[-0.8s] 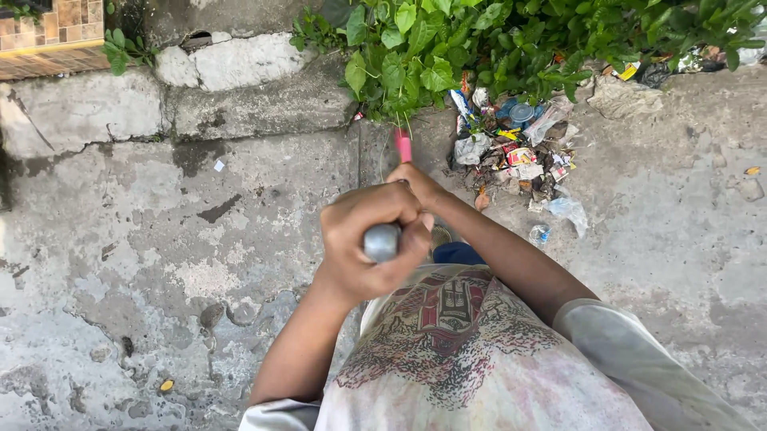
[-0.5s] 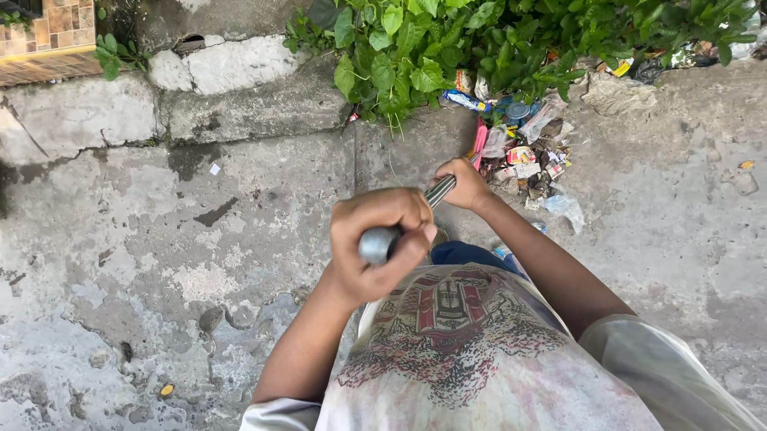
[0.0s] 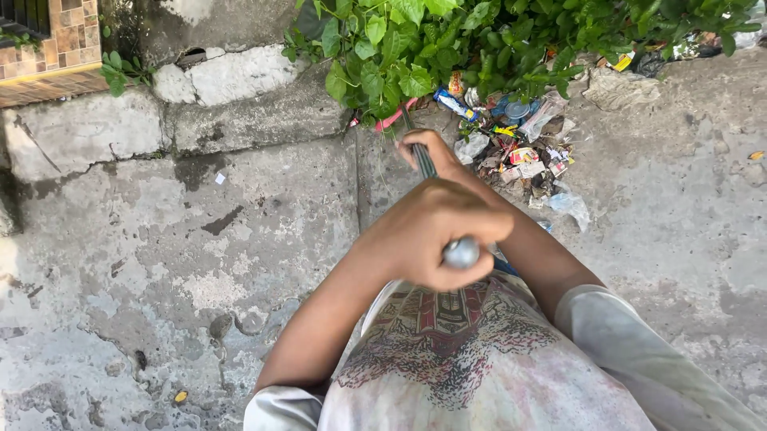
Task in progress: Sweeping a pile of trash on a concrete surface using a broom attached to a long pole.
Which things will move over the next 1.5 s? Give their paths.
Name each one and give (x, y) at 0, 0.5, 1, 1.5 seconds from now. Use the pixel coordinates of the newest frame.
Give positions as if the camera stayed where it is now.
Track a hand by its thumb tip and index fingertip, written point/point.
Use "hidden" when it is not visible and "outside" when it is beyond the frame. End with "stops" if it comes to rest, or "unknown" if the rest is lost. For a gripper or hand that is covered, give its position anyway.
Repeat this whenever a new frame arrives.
pink broom with long metal pole: (427, 168) (472, 178) (463, 186) (466, 142)
left hand: (485, 255)/(469, 244) (482, 254)/(462, 233) (501, 374)/(493, 356) (493, 204)/(480, 179)
right hand: (401, 143)/(404, 154) (464, 159)/(467, 177) (440, 152)/(457, 164) (444, 148)/(454, 131)

